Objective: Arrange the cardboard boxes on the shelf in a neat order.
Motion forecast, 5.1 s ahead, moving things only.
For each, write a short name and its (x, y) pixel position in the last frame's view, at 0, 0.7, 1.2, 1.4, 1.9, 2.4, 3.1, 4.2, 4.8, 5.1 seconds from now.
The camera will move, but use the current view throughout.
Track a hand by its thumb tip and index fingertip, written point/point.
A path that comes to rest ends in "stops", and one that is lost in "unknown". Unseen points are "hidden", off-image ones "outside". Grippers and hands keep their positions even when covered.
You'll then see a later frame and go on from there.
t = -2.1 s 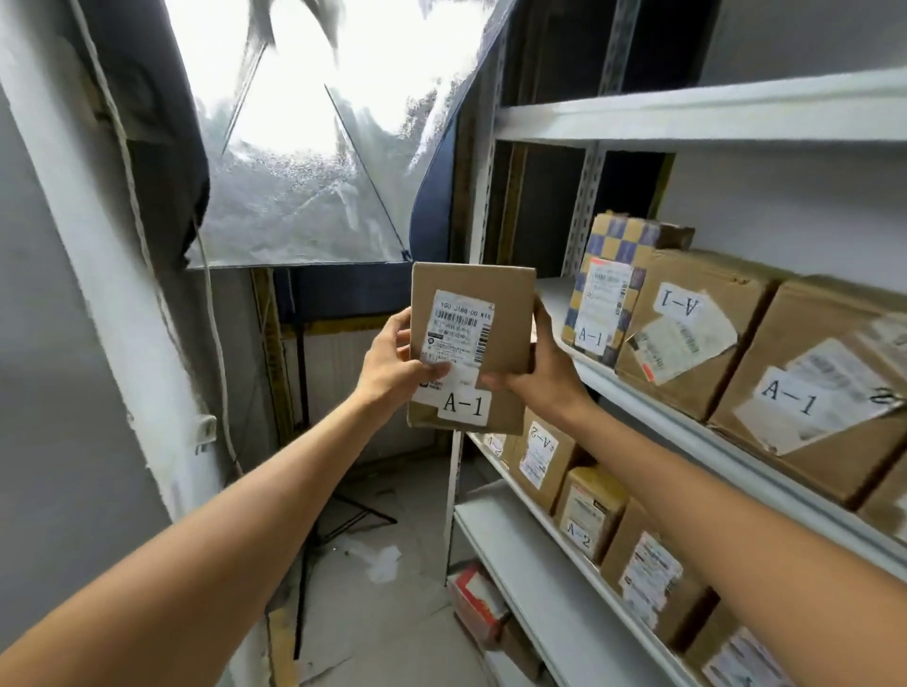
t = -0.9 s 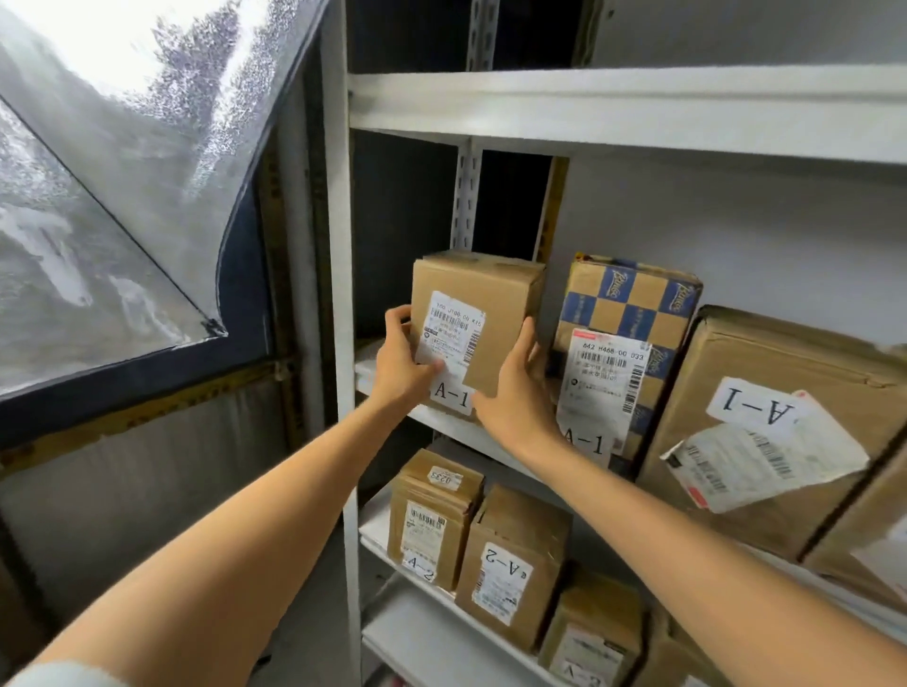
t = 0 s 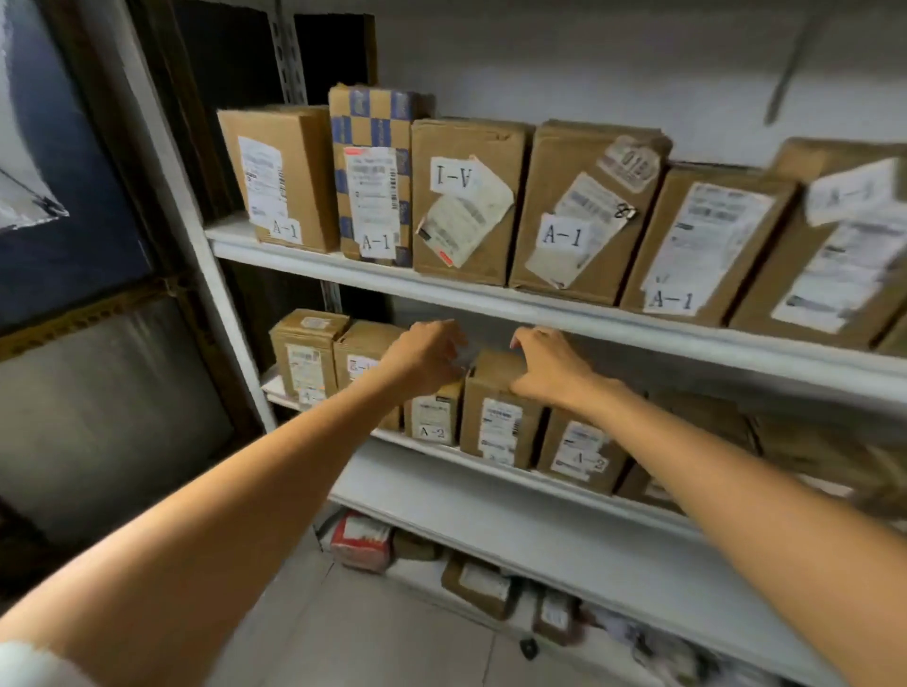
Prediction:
A-2 box with loose top flap: (502, 411) (502, 411) (502, 411) (502, 411) (502, 411) (502, 411) (502, 411) (502, 411) (507, 405) (534, 407)
smooth A-2 cardboard box: (584, 448) (584, 448) (584, 448) (584, 448) (584, 448) (584, 448) (584, 448) (599, 423) (593, 428) (622, 434)
worn box with tilted A-2 sticker: (687, 450) (687, 450) (687, 450) (687, 450) (687, 450) (688, 454) (680, 455) (708, 462) (728, 473) (728, 473)
A-2 box with long torn label: (819, 465) (819, 465) (819, 465) (819, 465) (819, 465) (821, 485) (813, 491) (838, 494) stops
left hand: (459, 373)/(462, 347) (874, 501)/(886, 471) outside outside outside (739, 462)/(739, 407) (701, 446)/(723, 407) (696, 442)/(709, 404) (530, 402)/(544, 369) (555, 399)/(569, 384)
right hand: (513, 381)/(515, 351) outside outside outside outside (846, 483)/(828, 419) (856, 494)/(820, 436) (781, 471)/(767, 429) (611, 433)/(592, 379) (641, 440)/(616, 388)

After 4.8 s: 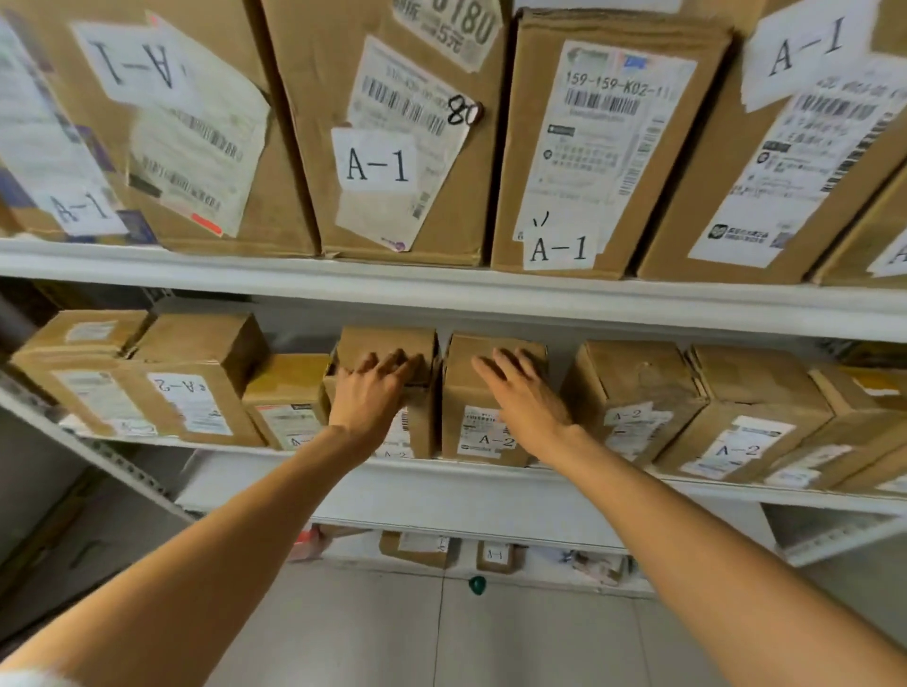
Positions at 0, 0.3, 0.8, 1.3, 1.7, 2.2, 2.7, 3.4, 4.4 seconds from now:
A-2 box with white sticker on top: (88, 373) (88, 373) (88, 373) (88, 373) (88, 373) (94, 376) (110, 374) (137, 373) (166, 374)
box with upside-down A-2 label: (196, 378) (196, 378) (196, 378) (203, 380) (230, 376) (199, 381) (208, 380) (216, 375) (245, 379)
small yellow-taped A-2 box: (291, 402) (291, 402) (290, 402) (299, 403) (326, 408) (334, 408) stops
A-2 box with loose top flap: (384, 392) (416, 389) (417, 392) (430, 405) stops
smooth A-2 cardboard box: (490, 399) (523, 401) (529, 405) stops
left hand: (405, 392)/(417, 344) (434, 382)/(451, 359) (318, 387)/(326, 348) (197, 401)/(209, 332) (233, 369)/(254, 334) (114, 350)/(68, 297) (133, 368)/(100, 343) (165, 378)/(136, 347) (806, 301)/(777, 230)
right hand: (507, 409)/(477, 347) (542, 411)/(507, 353) (403, 426)/(396, 380) (282, 412)/(260, 361) (316, 410)/(294, 367) (228, 398)/(234, 337) (216, 415)/(219, 352) (221, 405)/(220, 348) (872, 356)/(901, 246)

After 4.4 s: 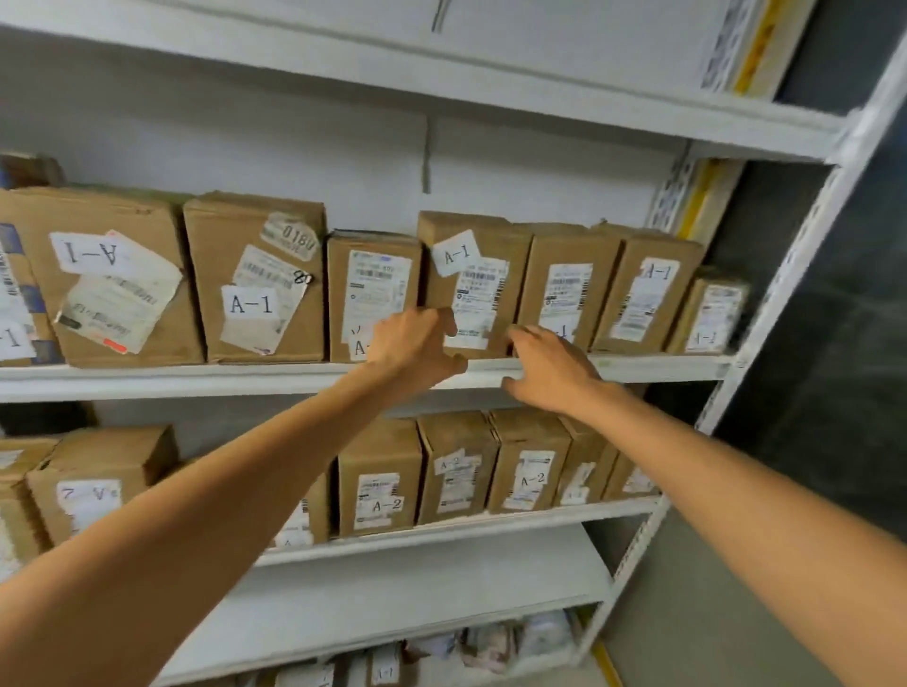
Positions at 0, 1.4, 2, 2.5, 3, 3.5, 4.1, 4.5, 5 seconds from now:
blue checkered box: (20, 276) (20, 276) (20, 276) (20, 276) (20, 276) (20, 276) (20, 276) (20, 276) outside
large box with upside-down A-1 label: (111, 279) (111, 279) (111, 279) (111, 279) (111, 279) (111, 279) (111, 279) (134, 282) (144, 284)
A-1 box with 0180 sticker: (258, 278) (258, 278) (258, 278) (258, 278) (258, 278) (269, 286) (295, 286) (291, 280) (286, 273)
short A-1 box with 159 label: (373, 295) (373, 295) (373, 295) (373, 295) (373, 295) (382, 296) (395, 298) (395, 289) (395, 289)
left hand: (465, 355)/(454, 327) (691, 273)/(691, 234) (576, 243)/(564, 201) (510, 264)/(503, 213) (523, 265)/(513, 211) (313, 258)/(300, 182) (319, 258)/(300, 199) (194, 220)/(167, 157) outside
right hand: (500, 377)/(505, 331) (706, 315)/(699, 271) (642, 266)/(672, 222) (615, 284)/(634, 224) (553, 283)/(563, 218) (394, 273)/(390, 222) (392, 286)/(374, 232) (283, 245)/(289, 191) (94, 262)/(74, 168)

